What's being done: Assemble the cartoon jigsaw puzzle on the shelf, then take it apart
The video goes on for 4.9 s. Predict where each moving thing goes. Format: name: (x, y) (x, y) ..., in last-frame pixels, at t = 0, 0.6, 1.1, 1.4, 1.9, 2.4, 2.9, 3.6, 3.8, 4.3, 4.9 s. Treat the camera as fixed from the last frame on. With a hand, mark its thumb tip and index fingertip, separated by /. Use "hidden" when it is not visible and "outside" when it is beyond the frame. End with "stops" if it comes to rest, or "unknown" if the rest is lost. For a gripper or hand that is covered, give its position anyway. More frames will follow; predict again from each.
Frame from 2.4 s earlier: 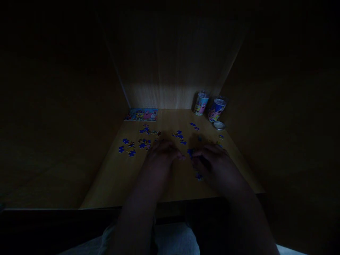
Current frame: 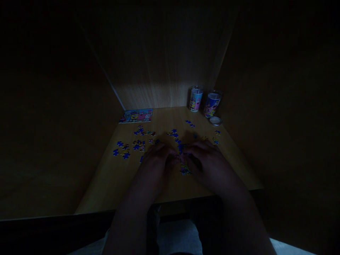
blue puzzle edge piece: (178, 141) (178, 141) (178, 141) (178, 141) (178, 141) (178, 141) (179, 141) (167, 149) (167, 149) (171, 152) (173, 152)
left hand: (175, 160)/(178, 159) (174, 160)/(177, 160) (176, 160)/(180, 161) (155, 147)/(160, 146) (128, 150)/(133, 146) (155, 156)/(165, 144) (182, 161)/(184, 147) (154, 158)/(167, 142) (154, 158)/(167, 144) (165, 155)/(170, 155) (170, 155)/(178, 155)
right hand: (186, 158)/(182, 157) (186, 158)/(182, 157) (186, 158)/(182, 156) (190, 157)/(181, 155) (200, 152)/(192, 150) (197, 152)/(190, 150) (193, 154)/(187, 153) stops

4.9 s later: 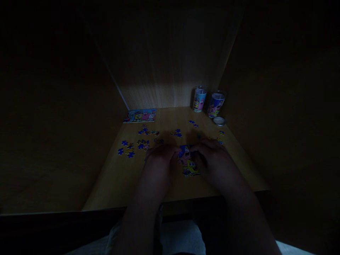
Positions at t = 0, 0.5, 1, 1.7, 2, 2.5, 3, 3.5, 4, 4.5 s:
left hand: (174, 155)/(182, 155) (174, 154)/(181, 155) (173, 153)/(181, 153) (169, 157)/(179, 150) (171, 155)/(177, 155) (171, 154)/(180, 153) (174, 155)/(182, 151) (168, 160)/(183, 153) (169, 161)/(183, 152) (174, 160)/(184, 153)

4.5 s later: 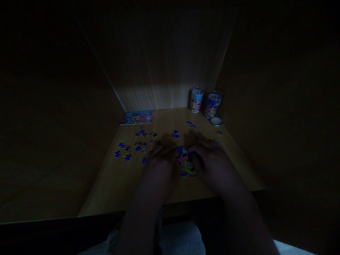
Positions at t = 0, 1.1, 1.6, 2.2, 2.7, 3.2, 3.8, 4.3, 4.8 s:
left hand: (172, 161)/(182, 154) (178, 168)/(185, 168) (180, 188)/(178, 193) (183, 187)/(181, 193) (187, 185)/(183, 192) (190, 183)/(187, 190) (192, 182)/(188, 188) (191, 182)/(186, 190) (190, 183)/(184, 190)
right hand: (194, 155)/(187, 154) (196, 153)/(190, 152) (230, 149)/(228, 151) (231, 145)/(230, 144) (223, 145)/(222, 146) (215, 148)/(218, 148) (214, 148)/(217, 149) (218, 149)/(221, 149) (218, 149)/(221, 150)

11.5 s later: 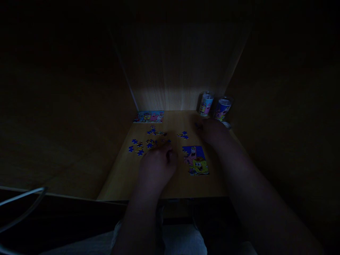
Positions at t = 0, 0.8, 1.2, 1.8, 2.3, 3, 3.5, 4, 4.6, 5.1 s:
blue patterned puzzle piece: (201, 127) (186, 152) (186, 154) (185, 154) (186, 154) (186, 154) (186, 154) (185, 150) (186, 148) (186, 148)
pink and blue puzzle piece: (163, 141) (163, 141) (163, 141) (163, 141) (163, 141) (163, 141) (163, 141) (163, 141) (164, 141) (174, 158)
left hand: (169, 153)/(172, 158) (185, 160)/(181, 154) (185, 161)/(180, 156) (186, 161)/(180, 157) (183, 159)/(181, 157) (174, 159)/(175, 162) (159, 157)/(161, 160) (142, 161)/(145, 162) (157, 157)/(168, 139) (165, 162)/(178, 162)
right hand: (199, 129)/(200, 128) (185, 153)/(184, 152) (185, 154)/(186, 154) (185, 155)/(186, 154) (186, 132)/(190, 138) (194, 121)/(196, 129) (213, 156)/(213, 161) (203, 163)/(199, 158) (202, 159)/(199, 155) (202, 158)/(199, 154)

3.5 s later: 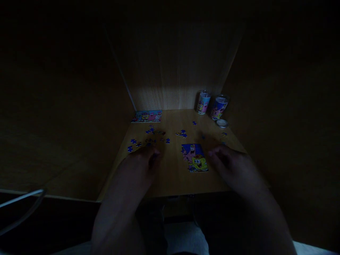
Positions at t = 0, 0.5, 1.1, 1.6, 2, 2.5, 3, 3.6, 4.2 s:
partly assembled cartoon puzzle: (195, 158) (191, 154) (192, 151) stops
pink and blue puzzle piece: hidden (162, 140) (162, 139) (174, 156) (175, 156) (175, 156) (172, 155) (169, 153) (169, 153)
left hand: (158, 156)/(160, 158) (141, 160)/(145, 161) (156, 155)/(167, 137) (164, 160)/(177, 160) (141, 150)/(146, 146) (163, 161)/(174, 155) (174, 174)/(180, 163) (151, 155)/(156, 153) (152, 148)/(153, 150)
right hand: (211, 152)/(211, 157) (201, 160)/(198, 155) (201, 156)/(198, 152) stops

